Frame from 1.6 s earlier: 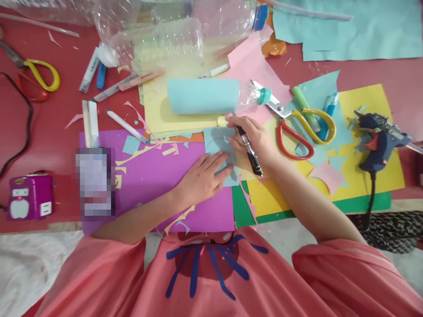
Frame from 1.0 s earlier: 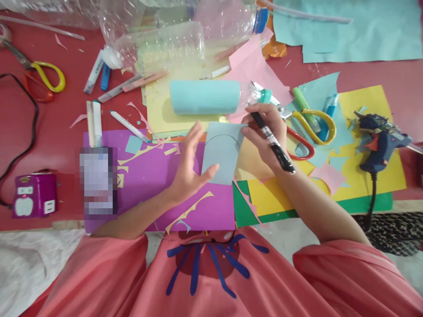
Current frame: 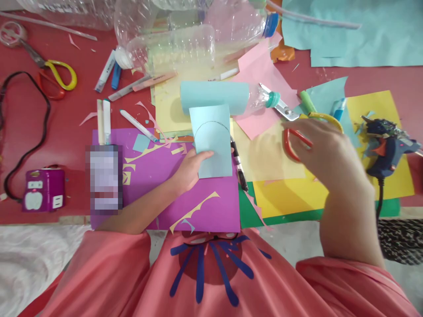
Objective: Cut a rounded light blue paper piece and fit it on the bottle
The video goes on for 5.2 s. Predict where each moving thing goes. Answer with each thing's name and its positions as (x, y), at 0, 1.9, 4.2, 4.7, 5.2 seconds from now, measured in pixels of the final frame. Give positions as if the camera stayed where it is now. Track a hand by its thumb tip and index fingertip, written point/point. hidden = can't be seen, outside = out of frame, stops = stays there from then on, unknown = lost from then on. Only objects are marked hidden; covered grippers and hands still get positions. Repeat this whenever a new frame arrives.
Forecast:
light blue paper piece: (211, 141) (215, 147) (214, 151) (213, 147) (214, 144)
large scissors with red and yellow handles: (295, 119) hidden (268, 179) (265, 177) (263, 174)
left hand: (218, 151)/(215, 150) (212, 151)/(213, 156) (211, 154)/(208, 157) (210, 148)/(205, 153) unknown

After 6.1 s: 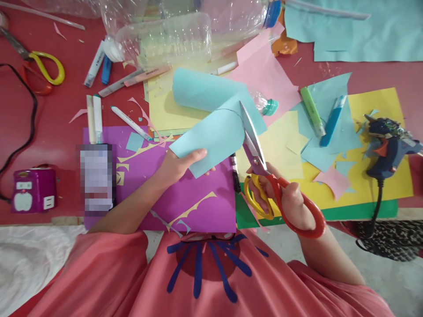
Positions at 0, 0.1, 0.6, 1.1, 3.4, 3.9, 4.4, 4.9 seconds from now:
light blue paper piece: (213, 137) (212, 137) (206, 135) (189, 141) (186, 137) (187, 133) (187, 127) (187, 123)
large scissors with red and yellow handles: (267, 176) (267, 176) (262, 178) (247, 185) hidden (254, 182) (256, 183) (258, 183)
left hand: (211, 150)/(208, 149) (208, 149)/(207, 148) (187, 135)/(200, 138) (207, 147)/(204, 166) (213, 154)/(195, 172) (210, 152)/(193, 166) (205, 151)/(194, 159) (203, 146)/(192, 158)
right hand: (296, 182)/(253, 184) (294, 182)/(255, 184) (285, 179)/(248, 183) (264, 185)/(232, 186) unknown

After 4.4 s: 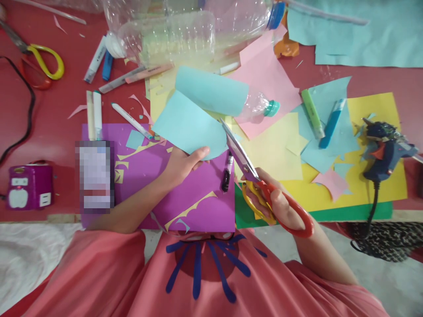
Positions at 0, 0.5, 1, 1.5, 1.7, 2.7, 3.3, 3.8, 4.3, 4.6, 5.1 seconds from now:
light blue paper piece: (189, 126) (188, 122) (183, 119) (181, 118) (186, 119) (223, 156) (232, 151) (222, 130) (221, 133) (216, 138) (214, 137)
large scissors with red and yellow handles: (257, 182) (259, 183) (272, 159) (282, 143) (284, 136) stops
left hand: (206, 150)/(194, 158) (204, 145)/(193, 157) (199, 140)/(192, 151) (194, 132)/(193, 151) (200, 136)/(195, 156) (227, 169)/(206, 181) (216, 149)/(218, 150) (213, 145)/(204, 135) (213, 151)/(217, 132) (212, 154)/(217, 132) (209, 153)/(214, 129)

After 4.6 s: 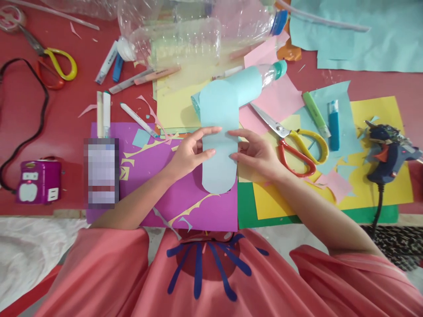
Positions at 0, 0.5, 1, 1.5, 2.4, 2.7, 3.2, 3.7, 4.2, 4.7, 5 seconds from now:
large scissors with red and yellow handles: (288, 138) (288, 138) (288, 138) (286, 137) (299, 158) (287, 158) (285, 157) (285, 157) (283, 158) (276, 158) (277, 159)
right hand: (230, 156)/(227, 136) (229, 161)/(224, 132) (242, 143)/(238, 135) (288, 152)/(289, 129) (286, 170)/(288, 154) (274, 171)/(276, 156) (271, 168)/(273, 154) (274, 167)/(273, 155) (272, 169)/(271, 154) (264, 171)/(265, 155) (265, 171)/(266, 158)

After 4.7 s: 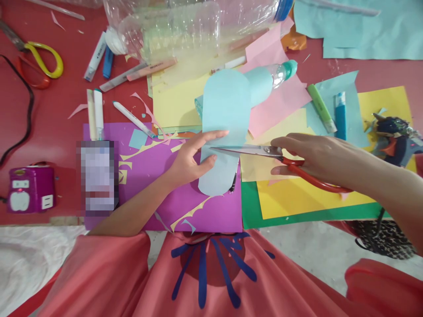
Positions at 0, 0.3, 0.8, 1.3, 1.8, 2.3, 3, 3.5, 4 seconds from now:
light blue paper piece: (224, 134) (223, 139) (222, 140) (224, 139) (223, 140) (224, 140) (200, 113) (208, 122) (199, 123)
large scissors with red and yellow handles: (283, 157) (283, 158) (281, 157) (277, 157) (276, 157) (275, 158) (310, 150) (316, 141) (324, 144)
left hand: (215, 157)/(226, 136) (216, 156)/(226, 136) (216, 157)/(227, 136) (216, 157)/(228, 135) (216, 157)/(228, 135) (216, 157)/(229, 136) (196, 140)/(205, 110) (198, 139)/(209, 124) (177, 123)/(186, 130)
right hand: (270, 171)/(269, 153) (271, 171)/(270, 156) (269, 170)/(269, 154) (263, 170)/(264, 156) (262, 169)/(263, 156) (262, 169)/(262, 156) (300, 156)/(304, 146) (317, 150)/(323, 134) (231, 175)/(231, 173)

